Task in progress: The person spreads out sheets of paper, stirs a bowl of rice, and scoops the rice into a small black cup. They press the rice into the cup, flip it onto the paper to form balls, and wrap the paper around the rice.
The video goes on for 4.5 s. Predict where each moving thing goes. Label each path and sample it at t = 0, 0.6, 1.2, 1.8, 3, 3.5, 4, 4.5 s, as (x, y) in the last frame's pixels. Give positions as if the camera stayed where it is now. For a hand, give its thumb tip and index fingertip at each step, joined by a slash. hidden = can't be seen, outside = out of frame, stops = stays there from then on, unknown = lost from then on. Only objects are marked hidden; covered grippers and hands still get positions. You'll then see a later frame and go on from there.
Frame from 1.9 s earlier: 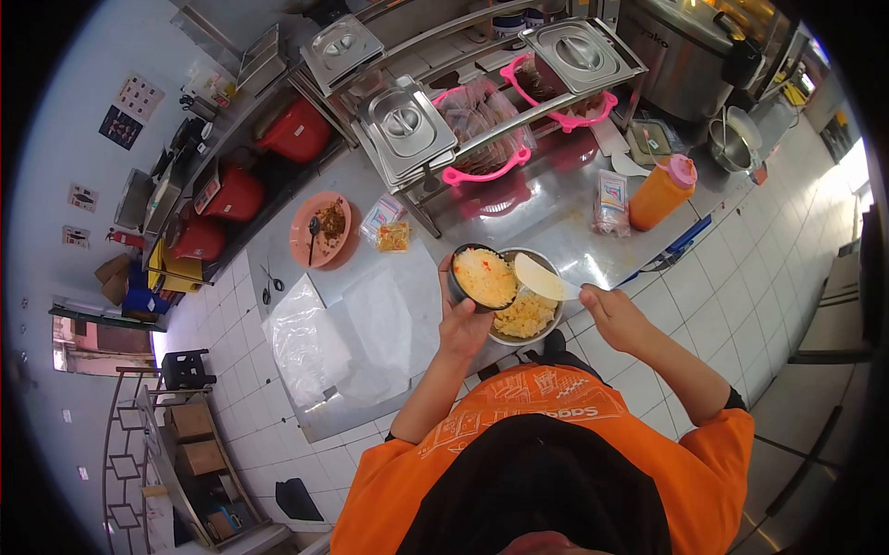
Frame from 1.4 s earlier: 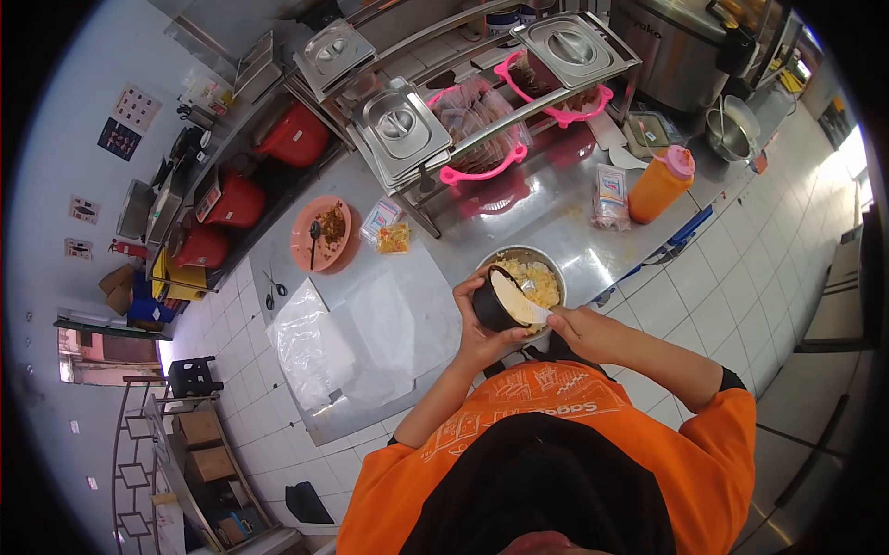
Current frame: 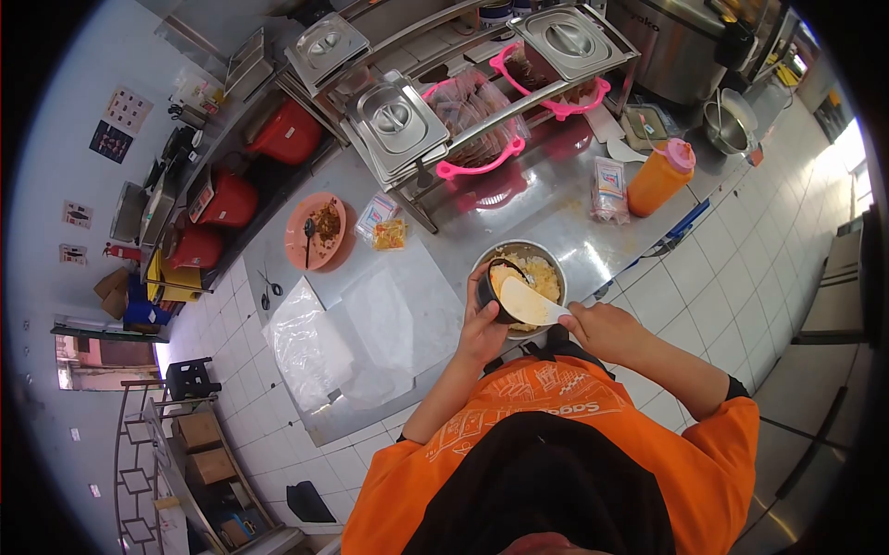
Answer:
small black cup: (500, 291) (495, 291) (500, 297) (479, 282) (494, 283) (503, 305) (470, 280) (398, 303)
white rice paddle: (532, 304) (554, 288) (529, 303) (548, 284) (553, 282) (513, 308) (559, 295) (551, 287)
yellow rice ball: (506, 284) (503, 288) (505, 286) (483, 280) (496, 282) (500, 304) (470, 278) (442, 290)
left hand: (494, 303)/(488, 262) (491, 310)/(475, 265) (512, 321)/(484, 278) (473, 311)/(446, 265) (468, 289)/(473, 263) (467, 286)/(507, 278) (436, 282)/(463, 263) (410, 306)/(389, 285)
right hand: (563, 319)/(576, 319) (581, 303)/(583, 310) (560, 316)/(565, 323) (580, 300)/(584, 309) (581, 303)/(588, 299) (543, 331)/(561, 321) (578, 315)/(596, 310) (568, 302)/(587, 302)

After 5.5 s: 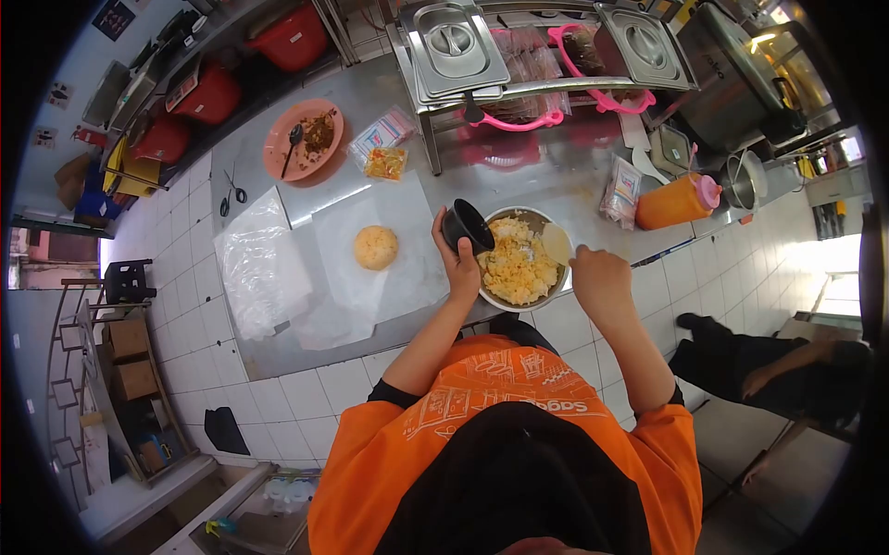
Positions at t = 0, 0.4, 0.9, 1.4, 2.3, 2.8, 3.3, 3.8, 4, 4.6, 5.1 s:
small black cup: (467, 228) (473, 224) (501, 254) (482, 246) (517, 251) (504, 248) (486, 233) (482, 221) (492, 216) (499, 252) (522, 251)
white rice paddle: (560, 246) (528, 250) (560, 257) (543, 260) (537, 248) (551, 241) (535, 259) (524, 274) (533, 271) (562, 263) (537, 257)
left hand: (460, 237)/(443, 210) (473, 237)/(451, 203) (517, 274)/(496, 229) (496, 267)/(468, 224) (534, 279)/(504, 225) (524, 277)/(484, 223) (509, 254)/(459, 216) (506, 240)/(458, 212) (519, 238)/(464, 206) (507, 282)/(495, 224) (535, 278)/(506, 220)
right hand: (574, 264)/(583, 263) (560, 272)/(563, 270) (572, 268)/(587, 267) (554, 265)/(556, 259) (566, 274)/(578, 272) (576, 274)/(591, 275) (552, 269)/(564, 271) (530, 285)/(540, 281) (542, 278)/(545, 272) (582, 278)/(585, 278) (551, 296)/(559, 287)

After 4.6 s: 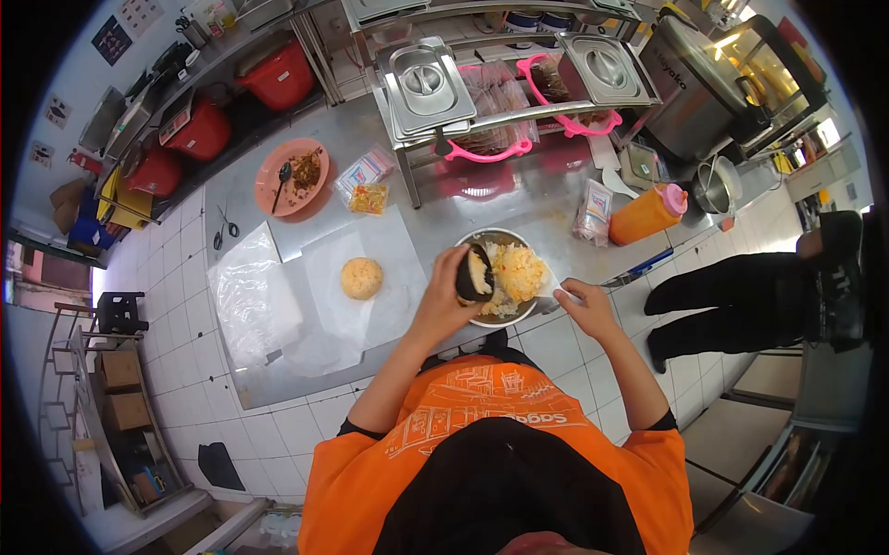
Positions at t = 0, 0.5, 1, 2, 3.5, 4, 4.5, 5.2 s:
small black cup: (474, 273) (498, 273) (487, 277) (486, 273) (456, 263) (444, 258) (468, 261) (495, 267)
white rice paddle: (536, 282) (512, 278) (508, 267) (510, 273) (523, 272) (490, 284) (531, 260) (523, 259)
yellow rice ball: hidden hidden hidden hidden (461, 258) (445, 253) (474, 257) (509, 273)
left hand: (484, 302)/(468, 247) (511, 298)/(481, 245) (502, 301)/(472, 246) (505, 301)/(474, 251) (479, 292)/(448, 243) (461, 276)/(413, 247) (483, 286)/(447, 239) (511, 300)/(483, 229)
right hand: (556, 293)/(560, 294) (528, 313)/(535, 304) (539, 285)/(538, 286) (531, 295)/(527, 300) (546, 291)/(554, 289) (508, 295)/(517, 290) (545, 286)/(553, 287) (563, 277)/(558, 292)

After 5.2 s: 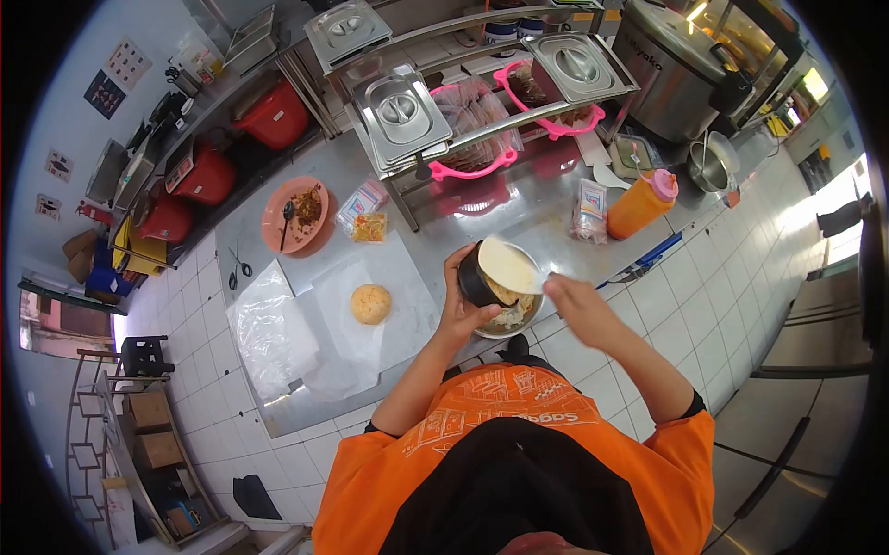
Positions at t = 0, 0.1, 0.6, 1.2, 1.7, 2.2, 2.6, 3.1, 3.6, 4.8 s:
white rice paddle: (511, 268) (511, 280) (506, 281) (522, 284) (504, 295) (511, 265) (510, 276) (501, 289) (536, 275) (519, 287)
yellow rice ball: (497, 283) (491, 281) (488, 270) (484, 258) (490, 271) (495, 284) (493, 289) (482, 272) stops
left hand: (501, 308)/(468, 244) (496, 315)/(464, 250) (510, 302)/(473, 250) (482, 280)/(461, 239) (502, 315)/(474, 261) (503, 315)/(463, 259) (507, 324)/(459, 271) (498, 315)/(455, 258) (485, 310)/(436, 254) (489, 299)/(455, 267)
right hand: (550, 280)/(551, 295) (540, 296)/(546, 309) (535, 297)/(537, 314) (552, 302)/(557, 305) (530, 311)/(530, 320) (543, 273)/(537, 292) (540, 294)/(531, 305) (537, 305)/(543, 311) (568, 289)/(568, 299) (550, 296)/(559, 288)

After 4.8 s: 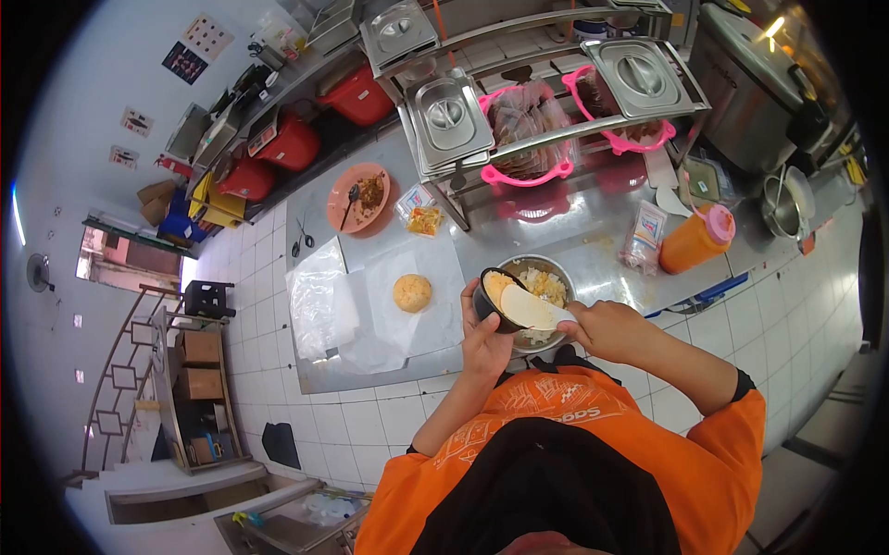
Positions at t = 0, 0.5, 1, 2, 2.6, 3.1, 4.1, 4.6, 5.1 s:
small black cup: (497, 301) (492, 308) (507, 326) (511, 320) (453, 317) (349, 346) (359, 322) (371, 311) (332, 290)
white rice paddle: (535, 309) (541, 293) (521, 334) (525, 321) (552, 311) (567, 282) (571, 293) stops
steel bowl of rice: (532, 302) (532, 302) (532, 302) (532, 302) (532, 302) (543, 275) (552, 271) stops
yellow rice ball: (413, 293) (413, 293) (413, 293) (413, 293) (413, 293) (413, 293) (461, 306) (446, 308) (446, 308)
yellow rice ball: (500, 290) (493, 306) (505, 316) (512, 317) (451, 316) (346, 345) hidden hidden (361, 313)
white wrapping paper sheet: (414, 293) (414, 293) (414, 293) (414, 293) (414, 293) (414, 293) (464, 305) (444, 309) (444, 309)
left hand: (496, 317)/(477, 278) (471, 326)/(467, 293) (466, 312)/(503, 295) (477, 306)/(496, 288) (415, 322)/(437, 299) (323, 353)/(334, 338) (352, 326)/(340, 310) (376, 320)/(358, 295) (336, 304)/(302, 287)
right hand: (562, 326)/(579, 317) (568, 308)/(575, 309) (548, 352)/(557, 328) (545, 340)/(552, 321) (565, 329)/(577, 308) (556, 293)/(557, 276) (507, 330)/(510, 315) (398, 374)/(398, 363) (386, 367)/(382, 347)

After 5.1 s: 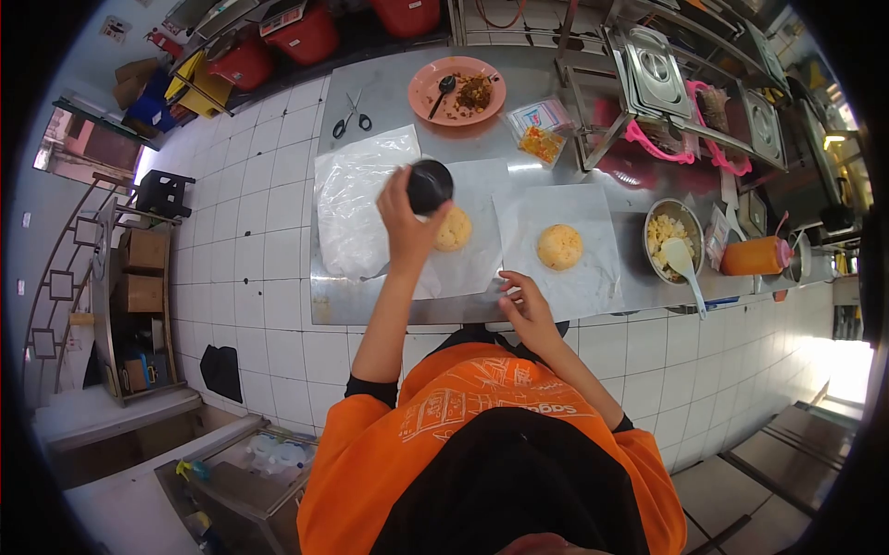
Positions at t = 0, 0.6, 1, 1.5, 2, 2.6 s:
small black cup: (428, 186) (675, 222) (665, 235) stops
yellow rice ball: (558, 247) (558, 247) (558, 247) (540, 270) stops
white wrapping paper sheet: (558, 248) (558, 248) (558, 248) (542, 267) stops
left hand: (448, 206)/(408, 169) (674, 254)/(686, 212) (565, 334)/(591, 291) (486, 326)/(508, 315) (495, 265)/(482, 274) (531, 317)/(548, 289)
right hand: (502, 303)/(502, 276) (639, 313)/(646, 300) (595, 327)/(612, 293) (594, 330)/(592, 321) (591, 279)/(598, 284) (561, 252)/(561, 230)

